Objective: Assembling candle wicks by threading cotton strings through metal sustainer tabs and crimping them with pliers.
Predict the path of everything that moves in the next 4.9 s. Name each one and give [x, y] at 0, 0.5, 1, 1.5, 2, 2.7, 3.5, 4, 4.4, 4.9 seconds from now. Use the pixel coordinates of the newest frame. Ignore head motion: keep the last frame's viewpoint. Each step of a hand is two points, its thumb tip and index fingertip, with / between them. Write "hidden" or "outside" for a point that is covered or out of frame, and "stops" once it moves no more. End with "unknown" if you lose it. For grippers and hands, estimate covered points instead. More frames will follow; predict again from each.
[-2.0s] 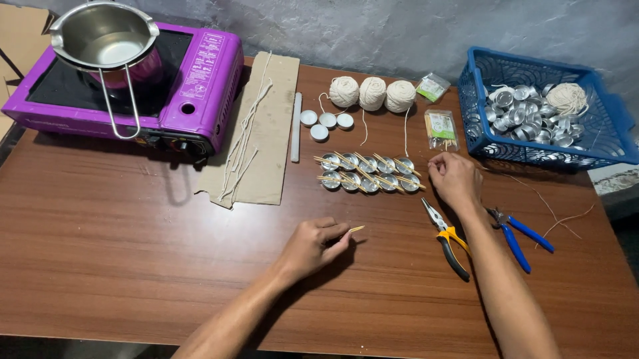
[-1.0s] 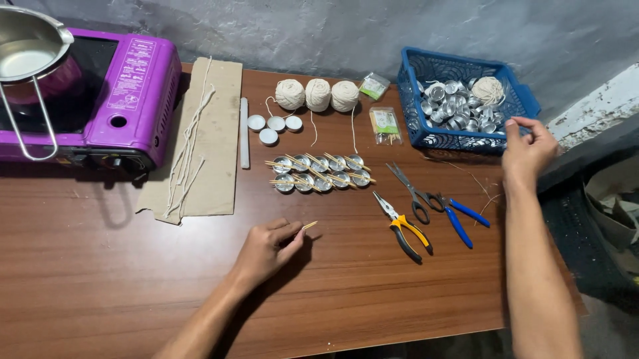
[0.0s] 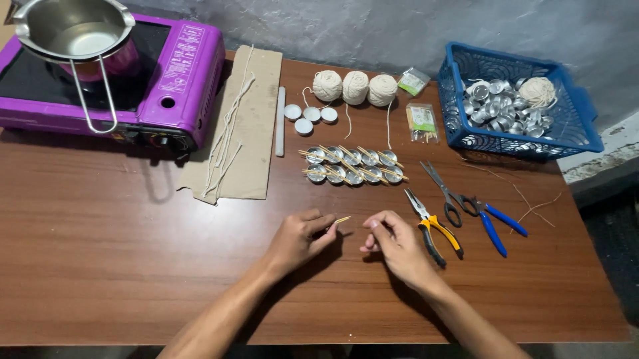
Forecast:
right hand: [374, 223]/[363, 225] [353, 211]/[351, 208] [344, 224]/[340, 211] [346, 221]/[339, 214] [346, 223]/[340, 213] [347, 227]/[340, 220] [352, 230]/[343, 215] [351, 227]/[342, 220] [350, 237]/[344, 223] [350, 233]/[343, 224]

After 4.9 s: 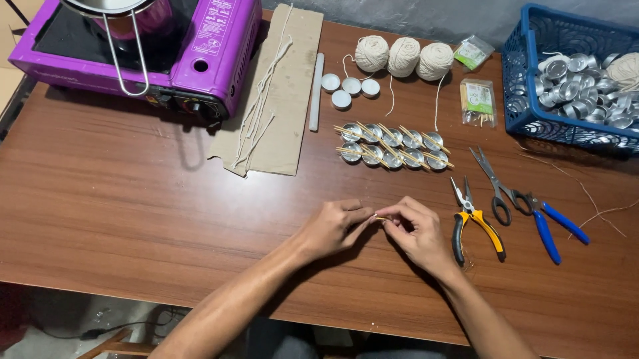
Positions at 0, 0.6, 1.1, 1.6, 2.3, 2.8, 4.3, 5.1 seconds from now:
right hand: [382, 222]/[376, 213] [379, 228]/[379, 220] [380, 238]/[381, 228] [385, 231]/[382, 217] [384, 227]/[384, 213] [382, 224]/[383, 222] [385, 221]/[382, 207] [382, 223]/[378, 219]

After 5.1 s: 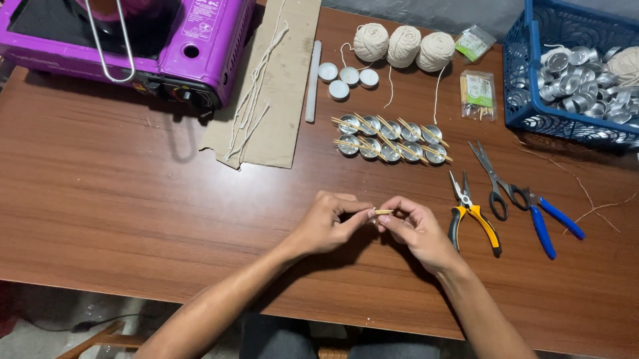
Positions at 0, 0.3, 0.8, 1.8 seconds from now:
small wooden toothpicks with short wick: [380, 211] [379, 228] [371, 223] [375, 209]
left hand: [371, 213]/[383, 209] [371, 231]/[384, 230] [368, 223]/[372, 229] [368, 214]/[377, 212]
right hand: [379, 217]/[375, 213] [382, 224]/[378, 222] [378, 223]/[382, 222] [450, 213]/[453, 212]

